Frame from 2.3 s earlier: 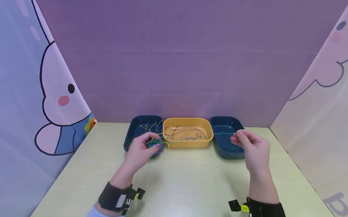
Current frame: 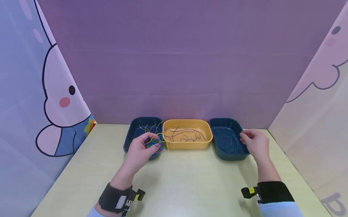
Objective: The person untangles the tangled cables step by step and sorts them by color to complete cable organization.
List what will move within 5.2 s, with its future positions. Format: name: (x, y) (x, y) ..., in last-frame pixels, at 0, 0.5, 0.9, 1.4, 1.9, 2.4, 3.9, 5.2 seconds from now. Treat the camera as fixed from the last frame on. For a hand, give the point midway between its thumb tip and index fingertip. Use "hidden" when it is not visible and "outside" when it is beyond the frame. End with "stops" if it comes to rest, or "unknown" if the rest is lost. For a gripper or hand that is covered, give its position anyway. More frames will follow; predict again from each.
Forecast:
tangled bundle of colored cables: (156, 143) (156, 143) (156, 143) (156, 143) (156, 143) (157, 144) (165, 150) (174, 157)
left hand: (159, 140) (159, 140) (160, 140) (160, 140) (160, 140) (161, 141) (169, 147) (178, 153)
right hand: (235, 131) (227, 140) (227, 139) (232, 127) (238, 129) (235, 132) (208, 137) (185, 151)

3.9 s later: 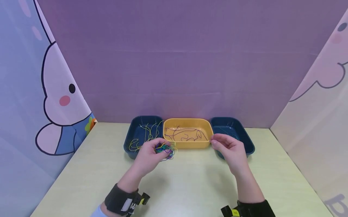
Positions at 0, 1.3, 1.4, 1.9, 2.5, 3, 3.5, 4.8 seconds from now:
tangled bundle of colored cables: (166, 149) (175, 157) (174, 156) (171, 154) (169, 152) (165, 149) (161, 147) (153, 141)
thin green cable: hidden (182, 153) (182, 153) (182, 150) (186, 146) (188, 143) (195, 140) (228, 130)
left hand: (169, 147) (178, 153) (177, 152) (174, 151) (172, 148) (168, 144) (163, 140) (156, 135)
right hand: (210, 137) (186, 151) (187, 151) (191, 148) (202, 141) (210, 138) (219, 136) (242, 131)

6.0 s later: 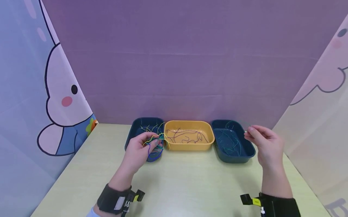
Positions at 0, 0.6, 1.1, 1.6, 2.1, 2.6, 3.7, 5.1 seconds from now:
tangled bundle of colored cables: (155, 143) (156, 143) (156, 144) (155, 144) (156, 144) (158, 145) (171, 152) hidden
thin green cable: (228, 125) (235, 120) (229, 133) (228, 139) (229, 140) hidden hidden hidden
left hand: (158, 137) (159, 138) (159, 138) (158, 137) (159, 138) (161, 139) (172, 144) unknown
right hand: (244, 126) (243, 120) (234, 129) (229, 138) (233, 126) (229, 130) (187, 150) unknown

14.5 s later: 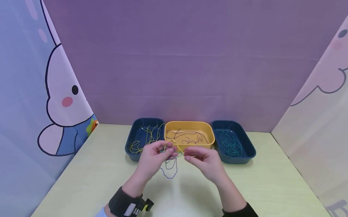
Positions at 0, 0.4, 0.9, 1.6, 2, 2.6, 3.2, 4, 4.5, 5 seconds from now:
tangled bundle of colored cables: (171, 154) (174, 158) (172, 156) (165, 151) (160, 148) (155, 142) (157, 144) (158, 144) (158, 144) (155, 142)
thin green cable: hidden (177, 157) (181, 157) (197, 140) (216, 139) (233, 136) (235, 138) (233, 137) (231, 143) hidden
left hand: (173, 145) (176, 148) (175, 146) (166, 142) (161, 138) (153, 133) (157, 136) unknown
right hand: (184, 152) (181, 155) (189, 151) (212, 141) (226, 138) (243, 136) (244, 138) (239, 134) (239, 133) (238, 137)

